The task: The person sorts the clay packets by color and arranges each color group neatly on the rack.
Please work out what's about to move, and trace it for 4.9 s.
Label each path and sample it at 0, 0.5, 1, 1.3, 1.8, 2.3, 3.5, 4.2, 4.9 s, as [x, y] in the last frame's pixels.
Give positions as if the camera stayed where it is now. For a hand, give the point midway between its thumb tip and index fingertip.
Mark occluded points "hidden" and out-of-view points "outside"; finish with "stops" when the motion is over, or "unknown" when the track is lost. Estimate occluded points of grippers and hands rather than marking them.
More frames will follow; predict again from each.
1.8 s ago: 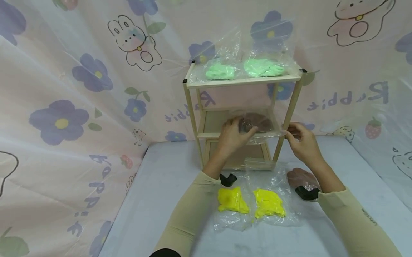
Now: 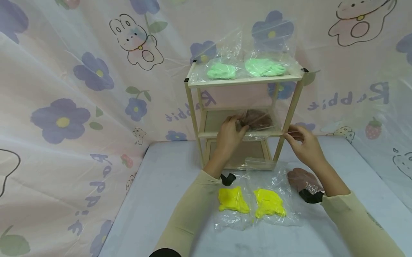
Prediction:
brown clay packet: [304, 182] [304, 182] [304, 182] [304, 182] [304, 182] [304, 184] [308, 173] [311, 156] [311, 149]
left hand: [248, 121] [229, 128] [207, 129] [197, 126] [199, 124] stops
right hand: [287, 131] [302, 153] [315, 173] [320, 184] [324, 193] [321, 195] [326, 183] [335, 172] [339, 170]

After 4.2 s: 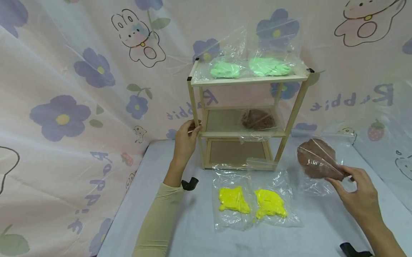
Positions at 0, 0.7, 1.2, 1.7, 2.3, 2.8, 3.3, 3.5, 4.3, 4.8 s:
brown clay packet: [318, 158] [321, 152] [299, 149] [273, 138] [246, 122] [233, 115] [228, 111] [226, 111] [221, 119] [220, 120]
right hand: [339, 174] [343, 172] [320, 167] [294, 155] [261, 138] [246, 126] [238, 121] [236, 119] [232, 123] [233, 125]

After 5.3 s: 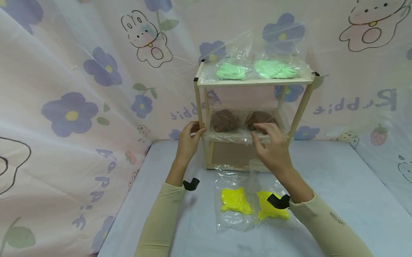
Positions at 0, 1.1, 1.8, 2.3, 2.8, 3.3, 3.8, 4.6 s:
yellow clay packet: [271, 206] [271, 206] [271, 206] [271, 206] [272, 204] [273, 205] [275, 204] [258, 187]
right hand: [256, 130] [281, 181] [285, 208] [283, 213] [282, 212] [285, 210] [287, 206] [271, 190]

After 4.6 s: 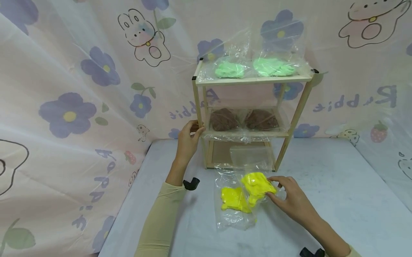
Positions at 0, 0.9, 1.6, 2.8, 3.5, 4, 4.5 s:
yellow clay packet: [257, 186] [252, 159] [253, 152] stops
right hand: [270, 189] [262, 163] [262, 155] [264, 157] [263, 154] [259, 169] [253, 192]

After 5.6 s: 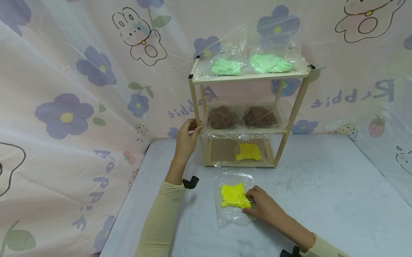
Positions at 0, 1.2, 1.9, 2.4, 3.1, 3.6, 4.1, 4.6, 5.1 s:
yellow clay packet: [235, 196] [234, 196] [232, 184] [231, 168] [227, 154] [226, 151] [226, 151] [223, 151] [222, 151]
right hand: [246, 208] [246, 200] [246, 188] [244, 172] [238, 158] [235, 153] stops

